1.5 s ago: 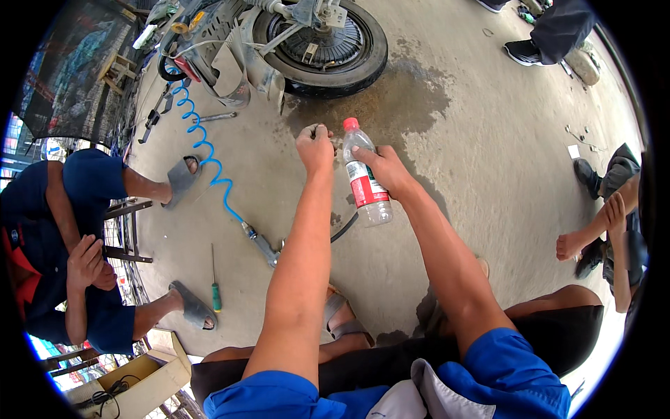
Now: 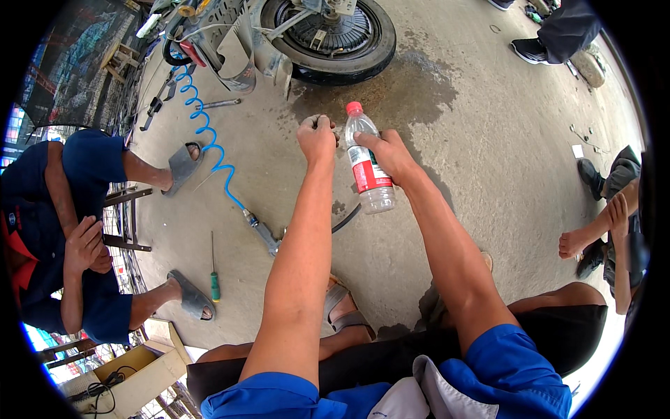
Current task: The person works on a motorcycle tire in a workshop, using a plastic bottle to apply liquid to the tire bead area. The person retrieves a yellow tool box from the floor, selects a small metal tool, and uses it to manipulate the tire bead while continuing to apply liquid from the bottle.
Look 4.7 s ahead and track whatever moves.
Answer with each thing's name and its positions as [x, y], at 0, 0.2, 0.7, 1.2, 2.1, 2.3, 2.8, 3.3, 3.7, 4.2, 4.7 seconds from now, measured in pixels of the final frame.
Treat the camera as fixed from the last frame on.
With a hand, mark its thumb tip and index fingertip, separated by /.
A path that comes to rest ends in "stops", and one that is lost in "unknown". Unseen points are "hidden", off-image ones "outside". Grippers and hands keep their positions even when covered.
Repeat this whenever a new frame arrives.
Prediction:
clear plastic bottle with red cap: [368, 161] [366, 162] [367, 163] [367, 164] [367, 163] [367, 163] [371, 161] [411, 133] [434, 118] [437, 124] [439, 125]
small black tire plug: [315, 124] [316, 124] [316, 124] [317, 124] [317, 125] [317, 124] [316, 124] [317, 125] [318, 124] [330, 117] [345, 115]
left hand: [325, 117]/[327, 118] [325, 116]/[328, 117] [325, 116]/[328, 118] [325, 116]/[330, 119] [326, 118]/[328, 118] [326, 118]/[329, 119] [326, 118]/[329, 121] [325, 118]/[328, 120] [328, 118]/[331, 119] [338, 109]/[341, 111] [351, 107]/[355, 109]
right hand: [360, 136]/[368, 147] [358, 137]/[368, 147] [357, 139]/[367, 148] [358, 140]/[366, 151] [358, 139]/[368, 148] [357, 139]/[368, 148] [360, 141]/[372, 150] [401, 124]/[420, 115] [427, 121]/[448, 105] [431, 140]/[455, 118] [451, 169]/[463, 156]

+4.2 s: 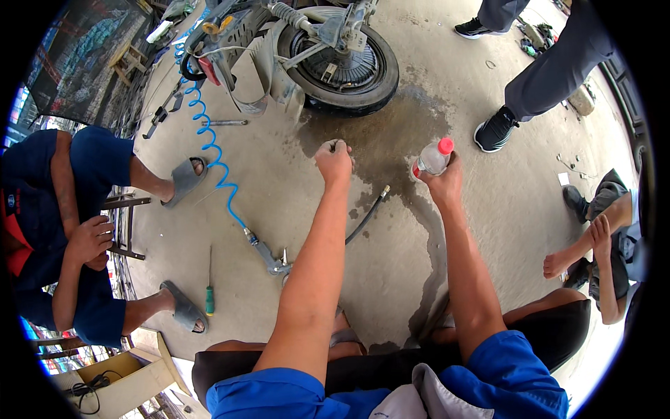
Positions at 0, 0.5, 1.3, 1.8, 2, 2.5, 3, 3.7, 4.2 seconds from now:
small black tire plug: [334, 147] [348, 146] [279, 221] hidden hidden hidden hidden hidden hidden
left hand: [342, 141]/[345, 142] [354, 139]/[357, 141] [288, 210]/[293, 210] [189, 416]/outside outside outside [615, 150]/[582, 182] outside outside
right hand: [426, 173]/[448, 152] [442, 199]/[453, 187] [398, 70]/[414, 17] [589, 360]/[608, 326] unknown

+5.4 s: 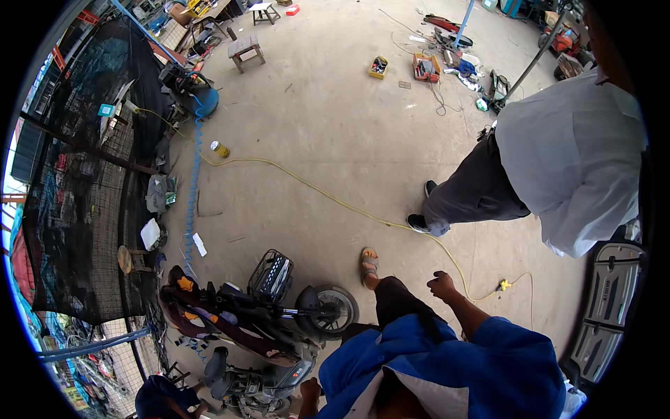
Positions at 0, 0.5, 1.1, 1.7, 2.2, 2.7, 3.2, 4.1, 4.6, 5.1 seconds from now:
yellow plastic tool box: [378, 67] [378, 67] [378, 67] [378, 67] [380, 78] [376, 75] [354, 69] [330, 189] [331, 276] [340, 354]
left hand: [311, 377]/[313, 382] [294, 294]/[293, 303] [241, 137]/[238, 138] [306, 81]/[302, 84] [307, 70]/[304, 73] [292, 57]/[288, 59] [298, 42]/[296, 44] [362, 89]/[363, 89] [407, 148]/[409, 146] [455, 264]/[458, 260]
right hand: [429, 285]/[435, 274] [405, 180]/[409, 176] [398, 89]/[403, 93] [386, 66]/[388, 67] [384, 72]/[384, 72] [395, 75]/[399, 79] [358, 79]/[356, 83] [296, 188]/[291, 188] [302, 261]/[301, 259] [317, 343]/[317, 340]

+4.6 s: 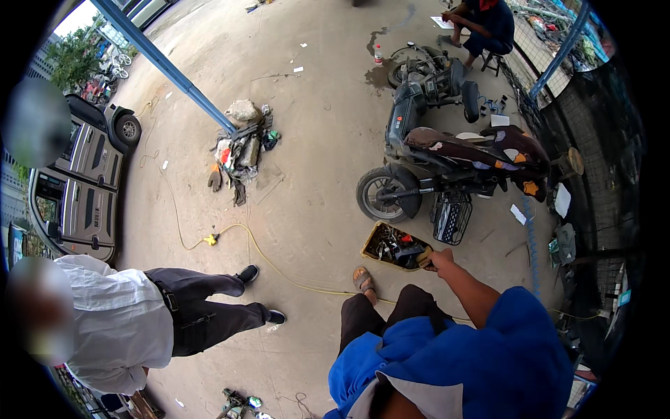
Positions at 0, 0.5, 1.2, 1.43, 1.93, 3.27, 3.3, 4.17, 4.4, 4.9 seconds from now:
yellow plastic tool box: [396, 247] [362, 156] [355, 65] [355, 49] [356, 21] [367, 12] [368, 12] [364, 19] [360, 29] [357, 55]
small black tire plug: hidden hidden hidden hidden hidden outside outside [400, 4] [396, 15] hidden
left hand: [342, 375]/[340, 376] [276, 281]/[274, 284] [238, 115]/[238, 120] [241, 70]/[241, 74] [260, 35]/[258, 39] outside outside [397, 4]/[398, 5] [393, 15]/[394, 16] [401, 56]/[403, 54]
right hand: [427, 257]/[428, 258] [392, 174]/[393, 176] [369, 84]/[371, 88] [366, 66]/[367, 71] [358, 39]/[357, 44] [346, 25]/[342, 28] [347, 25]/[343, 28] [350, 21]/[350, 21] [347, 32]/[347, 33] [343, 61]/[343, 63]

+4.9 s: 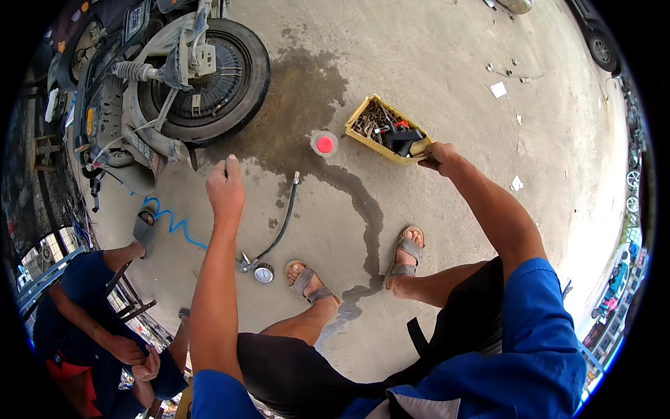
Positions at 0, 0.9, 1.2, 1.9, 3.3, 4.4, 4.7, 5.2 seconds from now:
small metal tool with dark handle: hidden hidden hidden [397, 120] [327, 186] [255, 159] [248, 149] [242, 144]
left hand: [234, 158]/[232, 176] [221, 135]/[211, 158] [219, 147]/[208, 169] [241, 134]/[226, 154] [323, 188]/[327, 176] [242, 153]/[245, 153] [218, 134]/[225, 141] [212, 125]/[222, 137]
right hand: [424, 150]/[422, 151] [378, 126]/[384, 126] [372, 124]/[380, 128] [394, 117]/[396, 126] [334, 193]/[335, 193] [254, 156]/[251, 165] [249, 146]/[247, 154] [250, 137]/[242, 148]

